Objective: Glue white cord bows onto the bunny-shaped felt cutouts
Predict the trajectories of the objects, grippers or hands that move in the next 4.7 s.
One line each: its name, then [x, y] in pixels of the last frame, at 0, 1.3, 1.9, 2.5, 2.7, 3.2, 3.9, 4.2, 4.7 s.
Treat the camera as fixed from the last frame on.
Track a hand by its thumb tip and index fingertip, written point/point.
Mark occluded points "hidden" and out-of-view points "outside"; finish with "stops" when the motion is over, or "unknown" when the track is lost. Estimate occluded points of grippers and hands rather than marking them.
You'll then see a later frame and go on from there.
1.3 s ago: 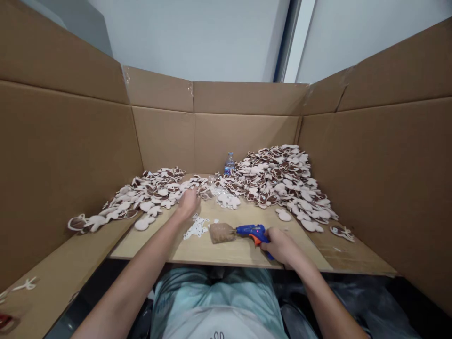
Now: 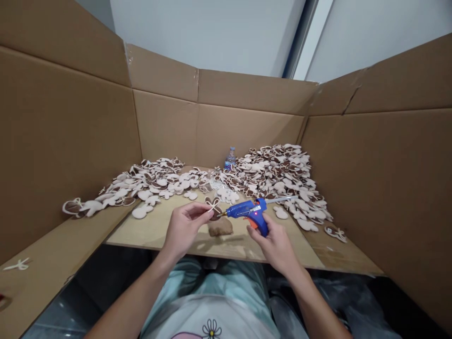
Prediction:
blue hot glue gun: [250, 211] [253, 211] [255, 209] [249, 229] [245, 231] [243, 229] [238, 227] stops
brown and white felt bunny: [213, 209] [212, 209] [209, 207] [190, 198] [189, 200] [187, 199] [191, 199] [196, 201] [211, 208]
small white bow: hidden hidden hidden hidden hidden hidden hidden [224, 205] [218, 225]
left hand: [214, 212]/[213, 210] [213, 212]/[212, 210] [211, 210]/[209, 208] [194, 199]/[188, 199] [193, 200]/[189, 199] [190, 198]/[192, 194] [191, 199]/[196, 196] [197, 205]/[201, 198] [216, 227]/[220, 210]
right hand: [249, 225]/[255, 231] [253, 225]/[259, 231] [256, 223]/[259, 226] [251, 231]/[261, 236] [249, 225]/[252, 222] [202, 208]/[204, 206] [203, 204]/[204, 205] [223, 208]/[221, 206] [228, 229]/[218, 226]

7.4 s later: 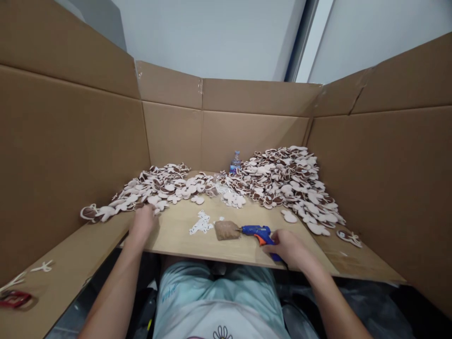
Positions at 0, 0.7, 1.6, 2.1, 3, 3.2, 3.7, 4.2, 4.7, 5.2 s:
blue hot glue gun: [259, 234] hidden [254, 216] [255, 216] [255, 229] [257, 233] [252, 230] stops
brown and white felt bunny: [145, 208] [206, 212] [216, 216] [216, 215] [204, 208] [202, 208] [195, 207] [191, 209] [187, 205] [193, 210]
small white bow: hidden hidden hidden hidden hidden hidden hidden hidden [227, 201] [216, 223]
left hand: [158, 217]/[159, 212] [211, 215]/[210, 213] [219, 220]/[221, 216] [218, 219]/[221, 215] [206, 210]/[208, 207] [205, 209]/[206, 206] [200, 207]/[201, 203] [199, 207]/[199, 204] [199, 208]/[202, 203] [213, 227]/[209, 214]

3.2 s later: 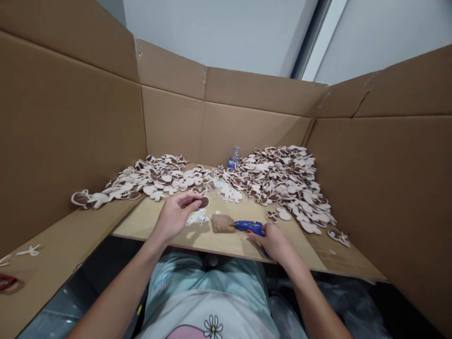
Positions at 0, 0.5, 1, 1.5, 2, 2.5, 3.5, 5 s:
brown and white felt bunny: [201, 200] [197, 198] [195, 199] [196, 194] [203, 199] [206, 203] [225, 242] hidden
small white bow: hidden hidden hidden [226, 194] [215, 216] [217, 217] hidden hidden
left hand: [203, 202]/[204, 199] [198, 199]/[199, 196] [197, 199]/[197, 196] [198, 200]/[201, 195] [212, 220]/[209, 206] [212, 221]/[209, 215] [232, 265]/[227, 254] [181, 205]/[181, 203]
right hand: [252, 233]/[259, 236] [207, 212]/[206, 211] [198, 210]/[199, 206] [225, 198]/[223, 197] [223, 219]/[218, 217] [221, 221]/[221, 219] [235, 236]/[232, 244] [278, 242]/[281, 233]

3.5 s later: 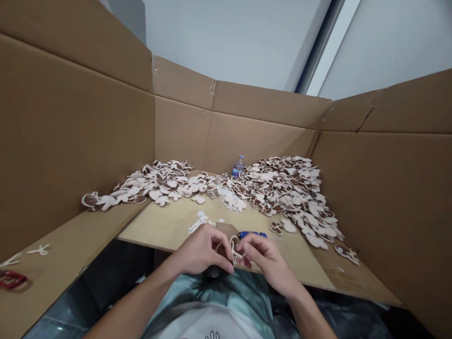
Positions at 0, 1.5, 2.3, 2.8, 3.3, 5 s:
left hand: [238, 275]/[234, 263] [186, 211]/[186, 208] [262, 281]/[270, 281] [262, 298]/[272, 303] [268, 308]/[276, 305] [167, 216]/[169, 211]
right hand: [242, 245]/[238, 253] [287, 254]/[290, 244] [266, 279]/[273, 270] [268, 302]/[280, 287] [273, 305]/[283, 291] [271, 256]/[284, 263]

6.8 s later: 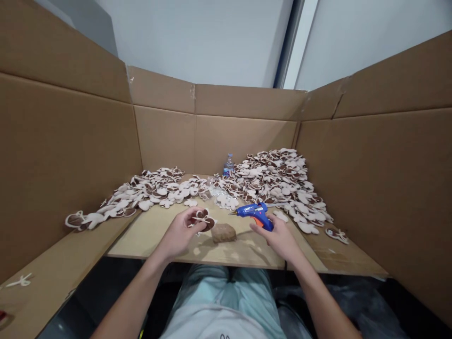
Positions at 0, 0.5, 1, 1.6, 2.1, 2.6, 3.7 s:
blue hot glue gun: [256, 213] [254, 208] [254, 211] [246, 216] [245, 216] [247, 215] [252, 213]
left hand: [207, 221]/[207, 215] [204, 215]/[199, 219] [212, 223]/[212, 221] [214, 227]/[214, 218] stops
right hand: [251, 222]/[258, 225] [253, 219]/[257, 223] [253, 222]/[258, 225] [244, 229]/[250, 232] [245, 228]/[249, 230] [248, 228]/[250, 228] [254, 225]/[257, 225]

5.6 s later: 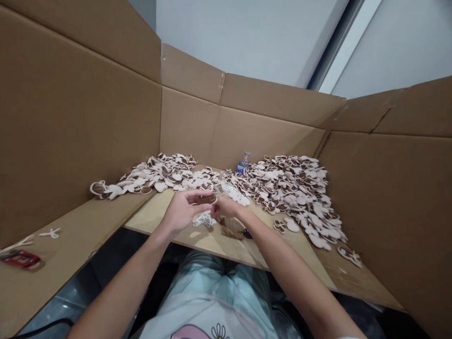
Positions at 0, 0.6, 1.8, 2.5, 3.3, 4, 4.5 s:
brown and white felt bunny: [208, 198] [218, 207] [239, 219] [239, 219] [241, 219] [245, 223] [247, 224]
small white bow: hidden hidden [260, 228] [263, 231] [256, 231] [252, 236] [255, 238]
left hand: [214, 206]/[214, 194] [227, 220]/[227, 208] [244, 234]/[244, 220] [245, 235]/[247, 222] [250, 238]/[249, 222] [250, 237]/[252, 231] [251, 240]/[251, 236]
right hand: [210, 213]/[211, 212] [241, 224]/[241, 219] [258, 236]/[260, 235] [262, 230]/[262, 229] [260, 233]/[260, 235] [254, 238]/[256, 242] [255, 240]/[257, 244]

